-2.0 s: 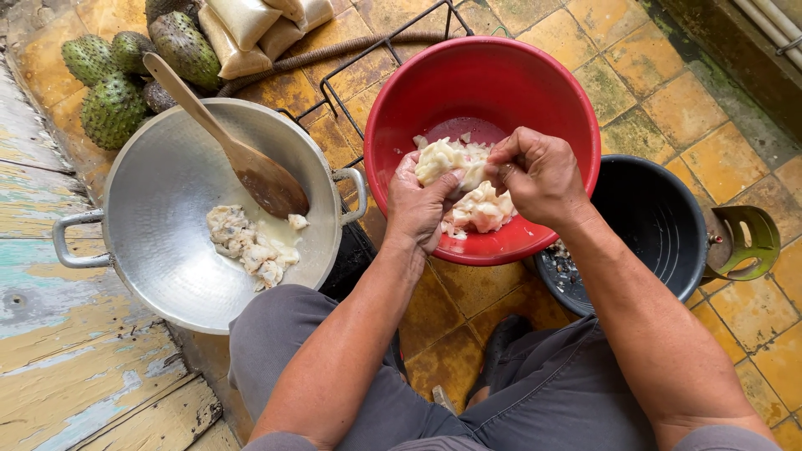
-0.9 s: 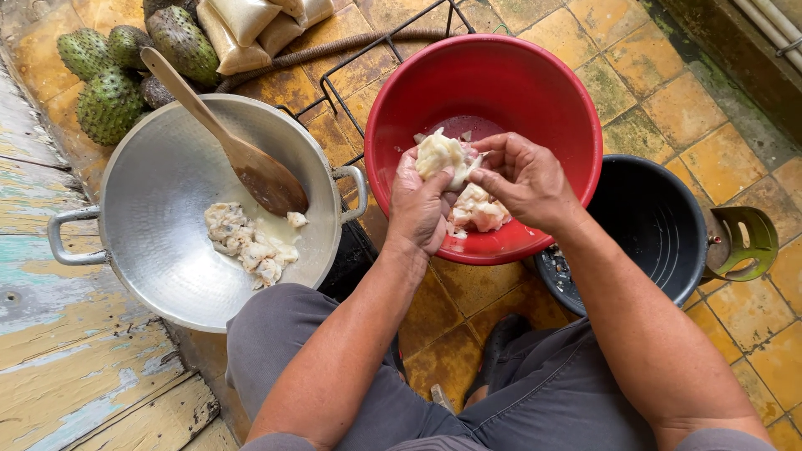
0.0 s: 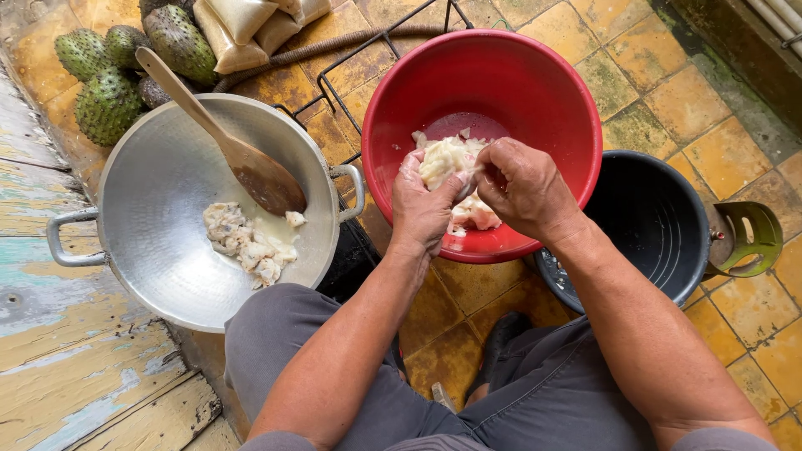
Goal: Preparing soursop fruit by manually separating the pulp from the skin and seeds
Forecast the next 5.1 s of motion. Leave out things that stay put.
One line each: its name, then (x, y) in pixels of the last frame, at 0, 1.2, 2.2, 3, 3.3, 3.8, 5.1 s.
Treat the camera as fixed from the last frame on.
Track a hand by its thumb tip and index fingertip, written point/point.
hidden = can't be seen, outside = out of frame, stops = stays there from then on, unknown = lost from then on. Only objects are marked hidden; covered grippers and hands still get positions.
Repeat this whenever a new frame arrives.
left hand: (469, 171)/(442, 150) (442, 161)/(424, 143) (459, 172)/(449, 153) (462, 172)/(448, 156) (469, 172)/(453, 157) (471, 174)/(456, 159) (470, 175)/(449, 158)
right hand: (478, 168)/(482, 171) (487, 169)/(485, 166) (480, 177)/(486, 167) (477, 170)/(481, 164) (478, 178)/(477, 171) (478, 181)/(481, 177) (481, 185)/(475, 175)

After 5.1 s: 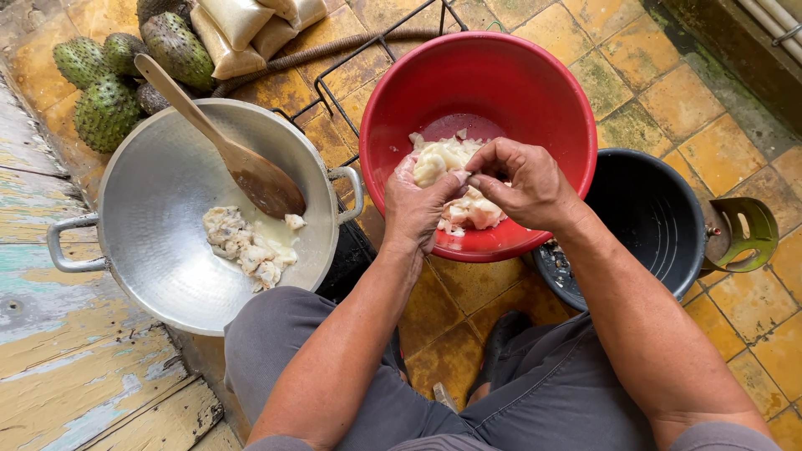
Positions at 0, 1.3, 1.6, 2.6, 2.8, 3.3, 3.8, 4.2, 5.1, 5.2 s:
right hand: (477, 184)/(472, 174) (471, 181)/(473, 170) (486, 182)/(480, 175) (486, 175)/(499, 163) (485, 167)/(500, 159) (479, 176)/(484, 165) (495, 175)/(491, 161) (477, 180)/(476, 165) stops

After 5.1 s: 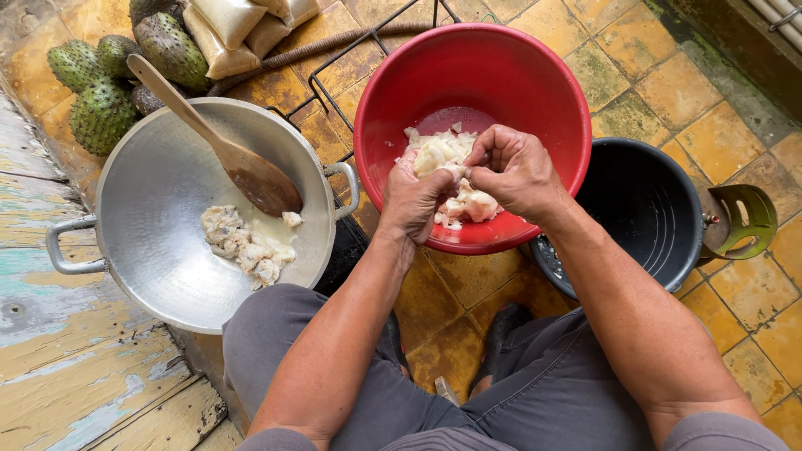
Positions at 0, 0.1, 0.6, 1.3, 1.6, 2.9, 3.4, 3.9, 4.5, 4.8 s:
chunk of white soursop pulp: (434, 159) (435, 160) (432, 160) (432, 159) (431, 157) (423, 152) (420, 155) (427, 157) (441, 167) (448, 169)
left hand: (457, 177)/(441, 153) (456, 180)/(441, 156) (452, 181)/(437, 155) (467, 169)/(436, 150) (464, 170)/(432, 149) (446, 166)/(424, 143) (449, 162)/(421, 147) (464, 167)/(433, 149) (433, 141)/(431, 148) (447, 155)/(437, 148)
right hand: (468, 177)/(472, 164) (471, 176)/(472, 163) (479, 171)/(474, 158) (474, 171)/(477, 152) (472, 173)/(475, 165) (488, 164)/(481, 155) (554, 119)/(539, 125) (575, 205)/(569, 206) (568, 261)/(561, 226) (624, 191)/(620, 191)

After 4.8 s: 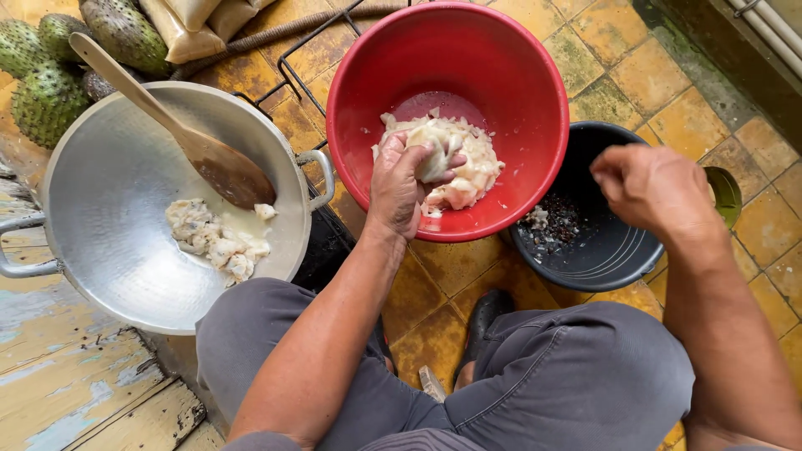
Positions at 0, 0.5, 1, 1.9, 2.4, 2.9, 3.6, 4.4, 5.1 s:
chunk of white soursop pulp: (430, 157) (436, 151) (442, 151) (452, 164) (439, 151) (439, 151) (443, 157) (439, 154) (436, 156)
left hand: (429, 142)/(419, 135) (429, 143)/(431, 130) (445, 141)/(442, 133) (460, 171)/(463, 144) (445, 149)/(444, 134) (436, 144)/(439, 137) (448, 156)/(454, 147) (446, 156)/(449, 153) (446, 156)/(448, 152)
right hand: (603, 177)/(599, 178) (465, 142)/(462, 136) (478, 144)/(477, 141) (466, 145)/(460, 138) (457, 158)/(456, 137) (479, 153)/(480, 149) (471, 158)/(467, 154) (468, 158)/(459, 146) (469, 157)/(464, 149)

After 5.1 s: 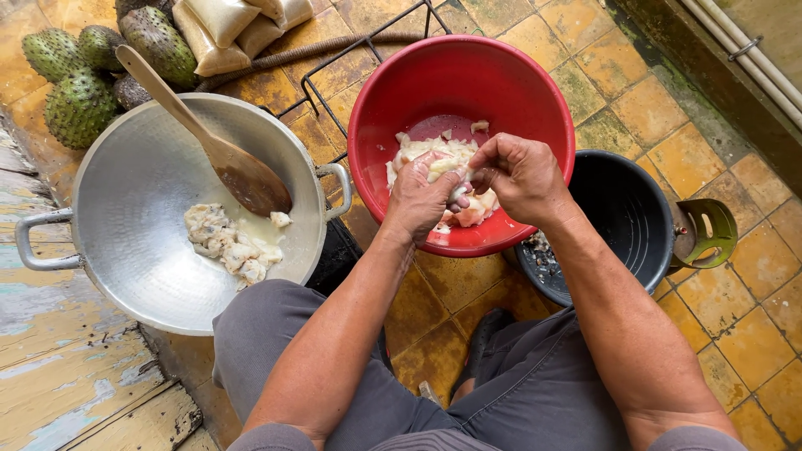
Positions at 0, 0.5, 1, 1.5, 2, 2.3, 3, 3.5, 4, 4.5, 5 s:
chunk of white soursop pulp: (447, 172) (443, 171) (441, 172) (440, 172) (438, 172) (435, 172) (427, 167) (439, 176) (433, 174) (441, 179) (448, 184)
left hand: (458, 172)/(460, 168) (454, 172)/(456, 166) (455, 169)/(454, 167) (455, 170)/(453, 169) (453, 171)/(452, 168) (451, 169)/(450, 167) (440, 162)/(437, 155) (429, 157)/(433, 151) (422, 157)/(428, 149) (438, 166)/(438, 157) (445, 171)/(449, 166)
right hand: (479, 174)/(474, 166) (473, 176)/(469, 163) (468, 173)/(473, 177) (467, 174)/(472, 180) (464, 172)/(470, 177) (462, 172)/(470, 181) (484, 156)/(480, 166) (490, 167)/(482, 152) (509, 164)/(494, 144) (481, 172)/(479, 165) (465, 186)/(465, 171)

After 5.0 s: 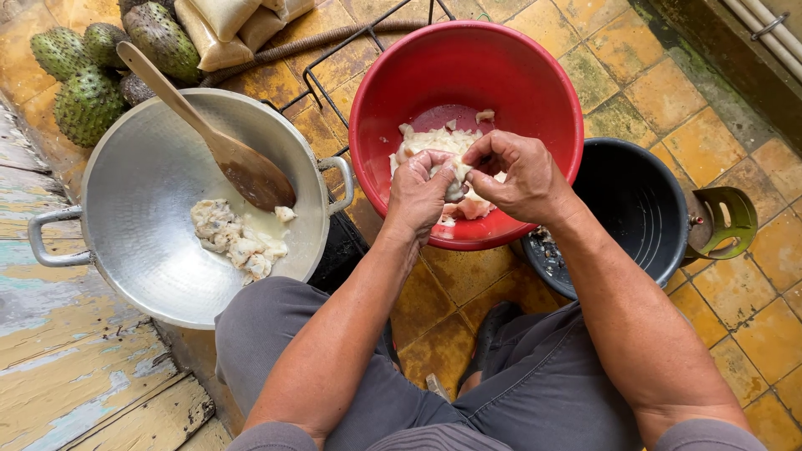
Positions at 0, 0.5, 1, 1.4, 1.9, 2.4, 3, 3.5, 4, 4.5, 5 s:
right hand: (468, 178)/(468, 163) (482, 162)/(488, 156) (476, 173)/(472, 170) (501, 162)/(489, 162) (469, 176)/(471, 161) (472, 172)/(472, 166) (470, 171)/(475, 170) (465, 171)/(476, 169) (465, 169)/(472, 170) (482, 144)/(479, 150) (469, 165)/(468, 159)

